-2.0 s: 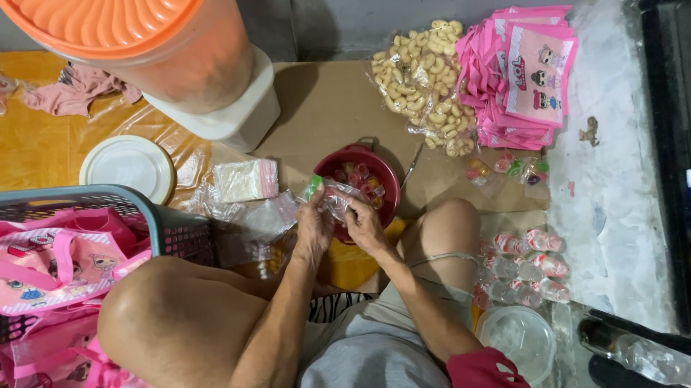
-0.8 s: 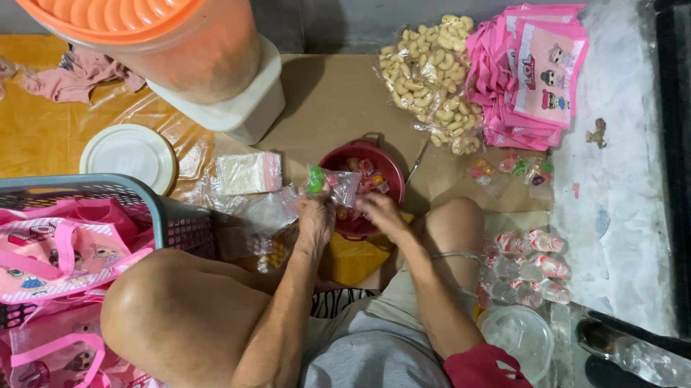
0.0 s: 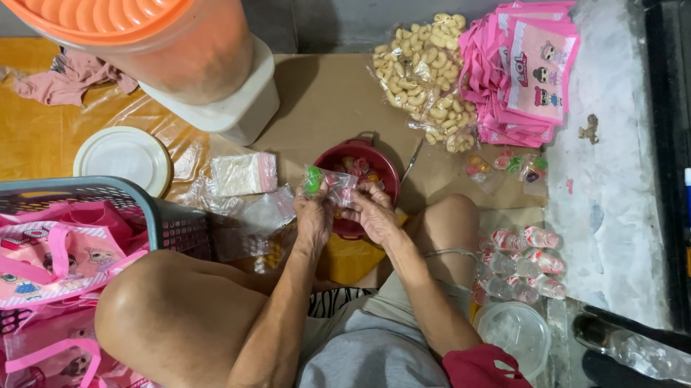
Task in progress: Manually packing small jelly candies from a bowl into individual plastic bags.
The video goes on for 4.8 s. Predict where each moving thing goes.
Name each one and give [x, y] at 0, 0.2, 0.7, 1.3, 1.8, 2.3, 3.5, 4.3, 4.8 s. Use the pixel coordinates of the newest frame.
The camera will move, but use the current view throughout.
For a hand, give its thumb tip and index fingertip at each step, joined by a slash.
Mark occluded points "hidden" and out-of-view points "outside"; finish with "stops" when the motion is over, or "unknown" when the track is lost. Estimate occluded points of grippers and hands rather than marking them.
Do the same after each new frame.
small clear zip bag: [330, 185] [332, 186] [336, 184] [343, 186] [362, 198] [362, 202] [361, 207] [357, 208] [360, 203]
pink jelly cup: [345, 194] [343, 192] [332, 182] [339, 182] hidden hidden hidden hidden hidden
left hand: [324, 181]/[314, 179] [327, 180]/[314, 177] [325, 181]/[319, 178] [328, 175]/[323, 176] [360, 187]/[358, 192] [362, 187]/[359, 195] [368, 197]/[365, 203] [363, 197]/[353, 185] [356, 191]/[344, 183]
right hand: [351, 192]/[356, 189] [351, 193]/[356, 188] [349, 197]/[345, 191] [350, 187]/[345, 185] [377, 192]/[387, 177] [387, 187]/[395, 180] [375, 190]/[391, 181] [374, 198]/[388, 188] [381, 196]/[395, 188]

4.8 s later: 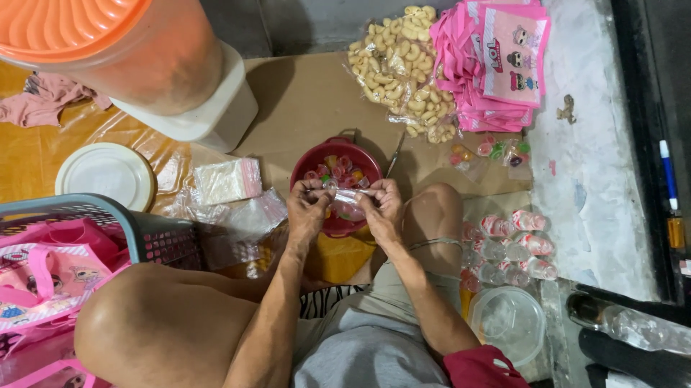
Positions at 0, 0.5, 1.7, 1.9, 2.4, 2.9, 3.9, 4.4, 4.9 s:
small clear zip bag: [345, 203] [350, 198] [497, 148] stops
small clear zip bag: hidden hidden hidden hidden hidden hidden [320, 174] [335, 185] [325, 164]
left hand: [333, 192]/[320, 185] [338, 186]/[334, 182] [255, 214]/[247, 215] [270, 210]/[253, 220] [257, 215]/[257, 213] [226, 205]/[212, 198] [337, 198]/[337, 180] [328, 190]/[326, 178] [337, 186]/[332, 169]
right hand: [357, 195]/[371, 186] [378, 189]/[386, 163] [459, 188]/[459, 186] [457, 191]/[459, 189] [457, 190]/[459, 190] [420, 176]/[431, 169] [344, 192]/[344, 177] [347, 186]/[339, 177] [343, 183]/[341, 181]

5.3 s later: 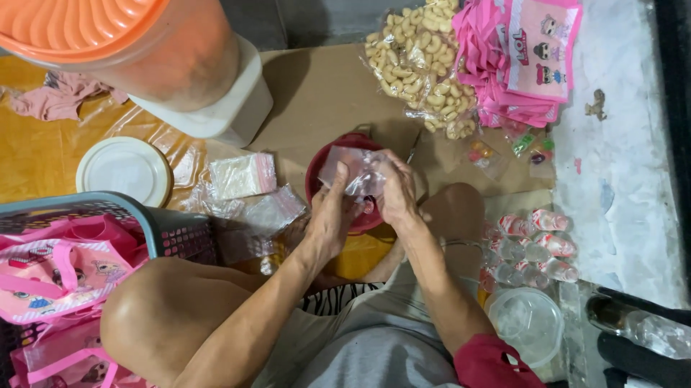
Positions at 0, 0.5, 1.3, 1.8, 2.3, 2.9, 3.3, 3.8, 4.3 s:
small clear zip bag: [353, 172] [329, 159] [330, 160] [329, 150] [316, 150] [320, 150] [318, 150] [323, 149] [323, 152]
red jelly cup: hidden hidden [356, 166] [338, 147] [319, 144] [323, 146] [320, 145] [326, 147] [331, 151]
left hand: [347, 160]/[343, 172] [334, 152]/[324, 148] [343, 161]/[332, 163] [349, 160]/[336, 149] [318, 144]/[310, 149] [318, 148]/[312, 152] [317, 146]/[308, 155] [341, 159]/[321, 156] [336, 155]/[325, 154]
right hand: [376, 161]/[373, 159] [372, 205]/[372, 202] [360, 177]/[355, 180] [358, 172]/[347, 161] [324, 208]/[326, 204] [328, 217]/[327, 214] [359, 180]/[364, 174] [360, 174]/[376, 154] [357, 171]/[364, 153]

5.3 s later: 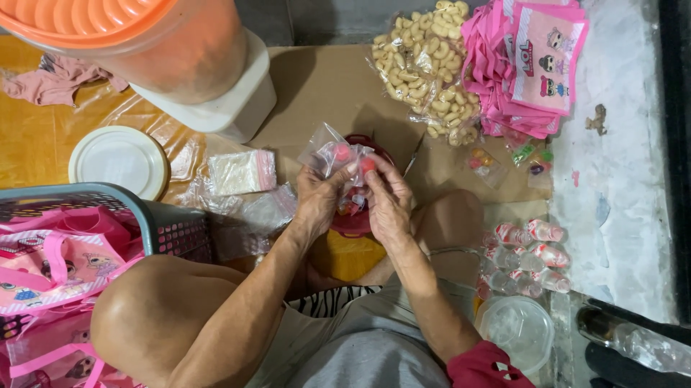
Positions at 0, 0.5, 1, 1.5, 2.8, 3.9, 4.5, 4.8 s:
small clear zip bag: [336, 155] [338, 156] [346, 166] [341, 167] [334, 157] stops
red jelly cup: [342, 153] [334, 148] [338, 156] [332, 151] [319, 147] [305, 144] [308, 146] [312, 146]
red jelly cup: [367, 165] [344, 163] [337, 164] [330, 165] [321, 161] [308, 163] [309, 163] [314, 162]
purple jelly cup: hidden hidden hidden hidden hidden hidden [381, 169] [362, 165]
left hand: [355, 164]/[337, 158] [364, 168]/[339, 157] [348, 164]/[338, 166] [349, 166]/[338, 166] [345, 158]/[324, 154] [337, 155]/[309, 147] [334, 152]/[311, 149] [341, 153]/[317, 152]
right hand: [367, 170]/[370, 153] [357, 172]/[356, 170] [365, 187]/[352, 181] [359, 190]/[345, 185] [373, 178]/[375, 158] [359, 212]/[359, 212] [389, 172]/[393, 160] [368, 169]/[368, 159]

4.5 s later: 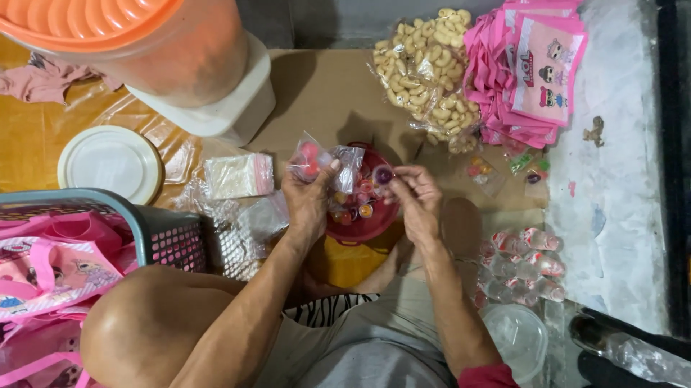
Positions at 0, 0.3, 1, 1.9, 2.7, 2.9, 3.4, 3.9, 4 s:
small clear zip bag: [327, 164] [331, 163] [336, 160] [379, 167] [406, 212] [411, 210] [413, 211] [433, 229] [438, 231]
purple jelly cup: [382, 175] [363, 171] [347, 173] [390, 176] [413, 217] [416, 217] [421, 219] [439, 238] [443, 241]
left hand: [336, 158]/[312, 154] [343, 160]/[318, 157] [338, 155]/[320, 146] [368, 167]/[357, 150] [407, 201]/[405, 207] [414, 206]/[411, 211] [423, 212]/[417, 199] [429, 223]/[415, 190] [428, 223]/[416, 192]
right hand: [390, 178]/[394, 166] [370, 176]/[369, 166] [355, 180]/[356, 171] [403, 161]/[408, 152] [436, 198]/[457, 187] [428, 200]/[452, 186] [437, 202]/[455, 200] [462, 220]/[485, 221] [467, 224]/[492, 227]

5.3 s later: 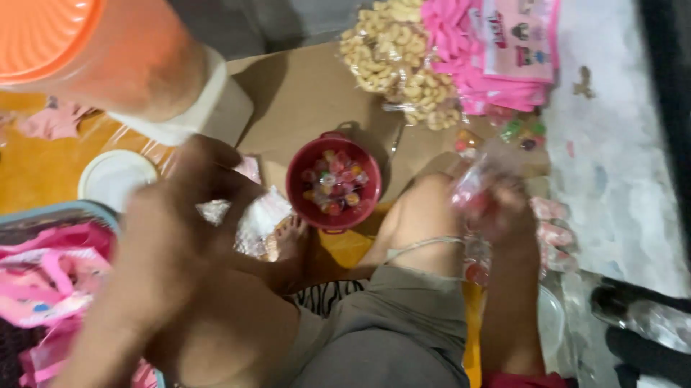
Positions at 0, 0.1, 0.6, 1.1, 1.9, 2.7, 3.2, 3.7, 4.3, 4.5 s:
small clear zip bag: [483, 183] [500, 164] [484, 145] stops
small clear zip bag: hidden hidden hidden hidden [298, 190] [293, 229] [269, 219] [276, 215] [269, 212] [270, 210]
purple jelly cup: [497, 175] [503, 172] [491, 151] stops
orange jelly cup: hidden hidden hidden hidden hidden hidden hidden hidden [292, 216] [281, 208]
left hand: [251, 229]/[241, 172] [205, 190]/[184, 168] [267, 232]/[243, 221] [240, 227]/[229, 219] [254, 229]/[218, 211] [306, 226]/[305, 231] [267, 211]/[269, 214] [272, 209]/[276, 210] [289, 213]/[291, 215] [287, 207]/[286, 215]
right hand: [483, 181]/[469, 180] [504, 158]/[496, 159] [508, 161]/[504, 165] [425, 189]/[429, 182] [312, 185]/[325, 170] [313, 240]/[319, 234] [350, 188]/[349, 186] [342, 211]/[343, 207] [295, 227]/[298, 220] [304, 210]/[299, 208]

